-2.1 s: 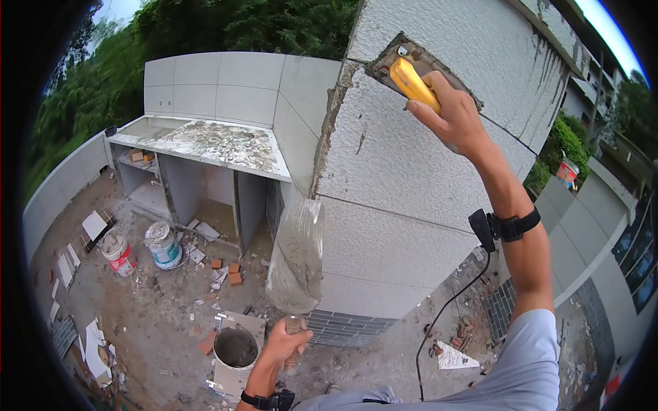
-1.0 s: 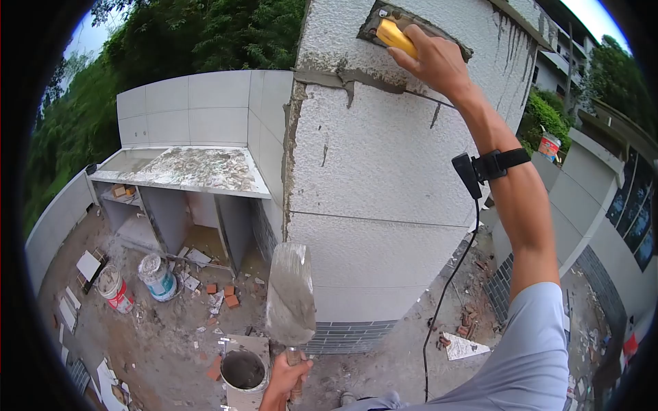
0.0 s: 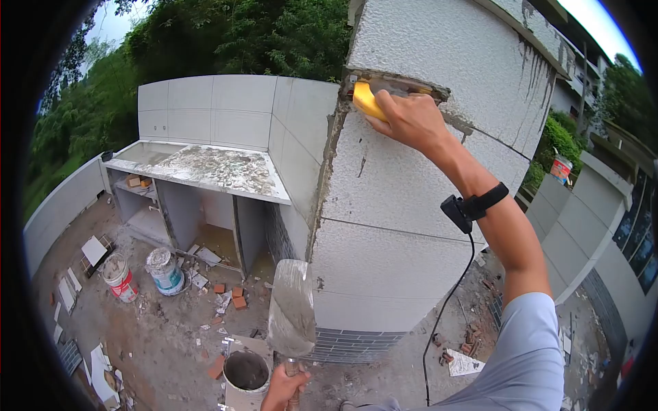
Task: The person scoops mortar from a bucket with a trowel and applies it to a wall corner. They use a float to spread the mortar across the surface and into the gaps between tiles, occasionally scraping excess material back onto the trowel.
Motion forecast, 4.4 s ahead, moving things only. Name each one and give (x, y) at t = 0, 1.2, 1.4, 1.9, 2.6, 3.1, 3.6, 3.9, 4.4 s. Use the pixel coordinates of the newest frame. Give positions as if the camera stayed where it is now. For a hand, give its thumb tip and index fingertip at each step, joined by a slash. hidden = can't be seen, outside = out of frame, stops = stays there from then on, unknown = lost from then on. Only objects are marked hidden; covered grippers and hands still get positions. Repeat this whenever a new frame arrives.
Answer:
yellow-handled grout float: (389, 90) (486, 138) (497, 102) (514, 122) (480, 99) (407, 47) (469, 131) (524, 162) (499, 250)
steel trowel with wooden handle: (292, 313) (337, 302) (343, 301) (353, 296) (342, 306) (300, 309) (318, 314) (346, 314) (435, 282)
left hand: (310, 375)/(303, 373) (348, 364)/(344, 359) (356, 363)/(352, 358) (366, 356)/(361, 349) (356, 364)/(348, 356) (315, 371)/(310, 366) (321, 376)/(318, 369) (354, 372)/(349, 363) (438, 342)/(431, 342)
right hand: (374, 119)/(390, 106) (476, 155)/(490, 144) (481, 118)/(498, 114) (511, 130)/(515, 120) (472, 118)/(482, 108) (386, 65)/(404, 59) (459, 141)/(469, 137) (520, 169)/(525, 166) (518, 245)/(496, 246)

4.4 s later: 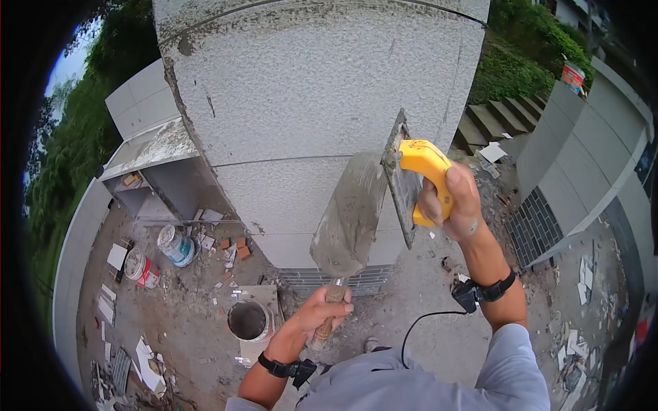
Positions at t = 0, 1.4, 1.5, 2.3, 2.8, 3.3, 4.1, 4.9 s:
yellow-handled grout float: (413, 177) (473, 63) (467, 57) (435, 80) (479, 68) (465, 74) (525, 112) (436, 262)
steel trowel with wooden handle: (347, 222) (275, 217) (271, 224) (279, 241) (288, 248) (291, 247) (310, 236) (365, 248)
left hand: (349, 309)/(344, 306) (295, 291)/(287, 289) (293, 295)/(285, 293) (294, 318)/(286, 313) (297, 322)/(289, 318) (297, 323)/(288, 317) (322, 314)/(316, 309) (373, 322)/(367, 319)
right hand: (453, 167)/(415, 167) (495, 45)/(478, 57) (485, 38)/(471, 51) (458, 52)/(444, 68) (494, 38)/(481, 56) (484, 44)/(470, 63) (525, 108)/(523, 119) (442, 271)/(439, 270)

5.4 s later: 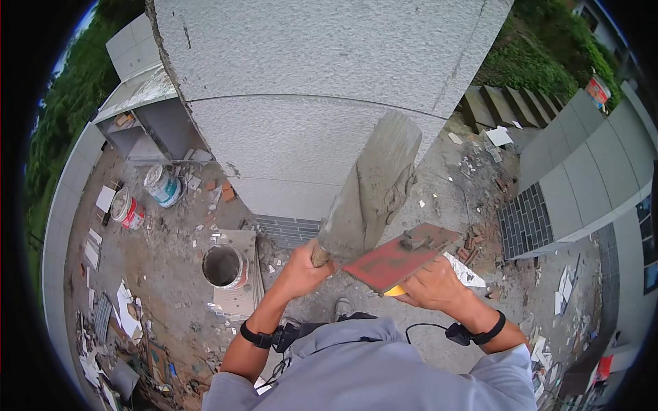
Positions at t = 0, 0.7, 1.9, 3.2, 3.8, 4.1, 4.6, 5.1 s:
yellow-handled grout float: (401, 258) (432, 252) (416, 231) (490, 90) (464, 141) (466, 130) (425, 89) (448, 136)
steel trowel with wooden handle: (368, 193) (329, 269) (335, 208) (268, 184) (260, 195) (256, 217) (268, 222) (257, 218)
left hand: (334, 266)/(331, 250) (308, 265)/(300, 251) (329, 291)/(322, 287) (290, 260)/(282, 258) (281, 271)/(273, 270) (274, 289)/(266, 286) (281, 295)/(274, 292) (258, 288)/(251, 284)
right hand: (394, 293)/(398, 275) (409, 275)/(407, 254) (422, 258)/(413, 243) (486, 112)/(489, 93) (456, 168)/(464, 142) (452, 159)/(463, 133) (420, 116)/(433, 96) (442, 161)/(437, 148)

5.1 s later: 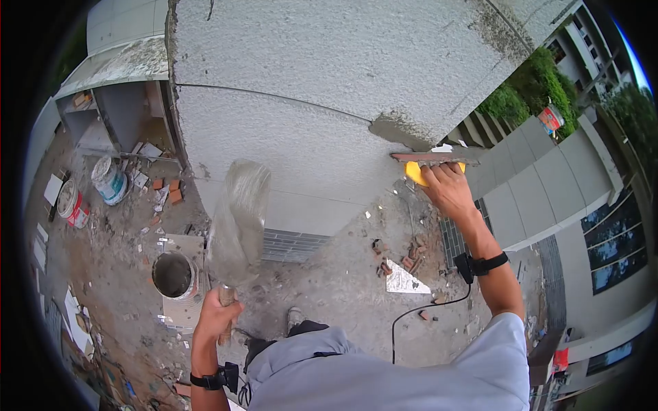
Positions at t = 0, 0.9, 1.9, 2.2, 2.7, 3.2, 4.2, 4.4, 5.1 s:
yellow-handled grout float: (434, 162) (398, 98) (286, 117) (224, 231) (305, 108) (322, 132) (251, 90) (268, 114) (183, 55)
steel trowel with wooden handle: (237, 228) (210, 226) (201, 223) (213, 219) (205, 236) (203, 243) (171, 252) (172, 253) (170, 262)
left hand: (242, 305)/(234, 301) (214, 301)/(208, 297) (203, 299)/(198, 297) (208, 295)/(205, 290) (200, 304)/(200, 297) (198, 309)/(195, 304) (176, 319)/(174, 316) (176, 319)/(174, 316) (176, 329)/(174, 324)
right hand: (426, 183)/(424, 172) (380, 134)/(395, 118) (274, 159)/(293, 144) (221, 265)/(235, 241) (301, 142)/(312, 121) (316, 163)/(319, 144) (254, 130)/(256, 110) (266, 144)/(263, 127) (180, 93)/(188, 74)

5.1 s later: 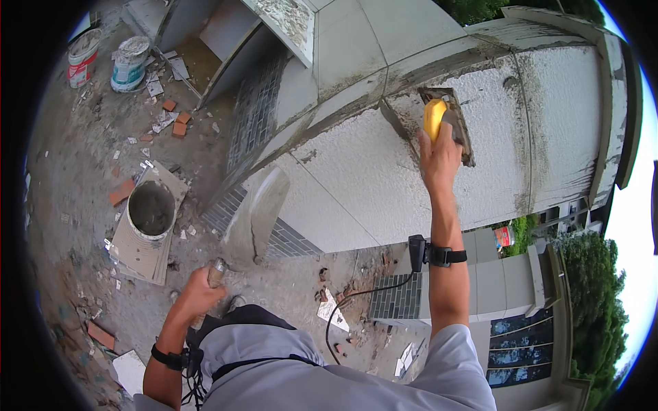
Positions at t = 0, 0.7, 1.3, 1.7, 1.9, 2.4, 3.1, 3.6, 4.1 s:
yellow-handled grout float: (443, 124) (406, 122) (399, 131) (439, 202) (451, 232) (426, 275) (402, 292) (412, 275) (439, 243)
steel trowel with wooden handle: (255, 220) (263, 224) (251, 219) (264, 230) (287, 236) (367, 255) (368, 246) (366, 231) (352, 238)
left hand: (225, 290)/(220, 284) (227, 291)/(221, 281) (225, 288)/(218, 282) (239, 294)/(233, 288) (262, 295)/(256, 289) (348, 306)/(343, 302) (355, 297)/(351, 294) (355, 289)/(351, 286) (344, 296)/(339, 294)
right hand: (417, 135)/(432, 134) (392, 131)/(405, 125) (380, 137)/(397, 136) (424, 208)/(434, 207) (439, 239)/(446, 238) (436, 281)/(424, 275) (407, 295)/(400, 298) (415, 281)/(407, 280) (440, 245)/(431, 246)

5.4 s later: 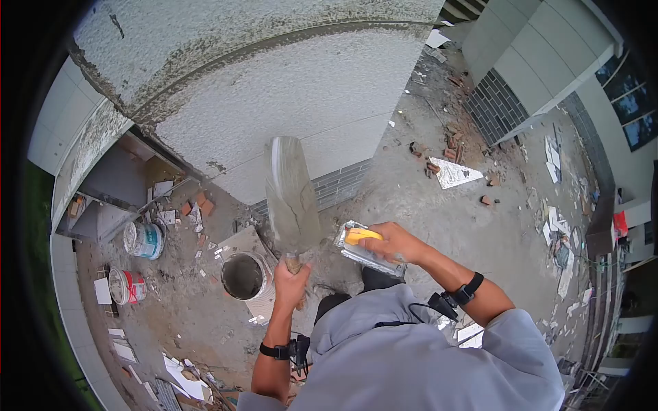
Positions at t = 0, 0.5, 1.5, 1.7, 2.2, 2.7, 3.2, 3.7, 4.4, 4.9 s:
yellow-handled grout float: (368, 246) (386, 141) (364, 148) (352, 138) (338, 241) (333, 256) (364, 220) (383, 137) (380, 128) (360, 128)
steel trowel with wooden handle: (291, 201) (278, 243) (292, 255) (289, 252) (285, 234) (306, 229) (298, 266) (277, 263) (284, 259) (273, 272)
left hand: (307, 265)/(300, 261) (299, 295)/(293, 296) (306, 304)/(299, 303) (304, 300)/(298, 299) (298, 287)/(292, 286) (283, 290)/(277, 279) (263, 287)/(255, 276) (267, 312)/(261, 307) (272, 309)/(265, 305) (270, 321)/(262, 318)
right hand: (363, 238)/(368, 244) (386, 146)/(387, 153) (363, 149)/(363, 157) (354, 143)/(352, 149) (343, 262)/(343, 248) (336, 280)/(317, 261) (361, 240)/(347, 223) (383, 153)/(379, 137) (381, 144)/(374, 128) (362, 149)/(358, 132)

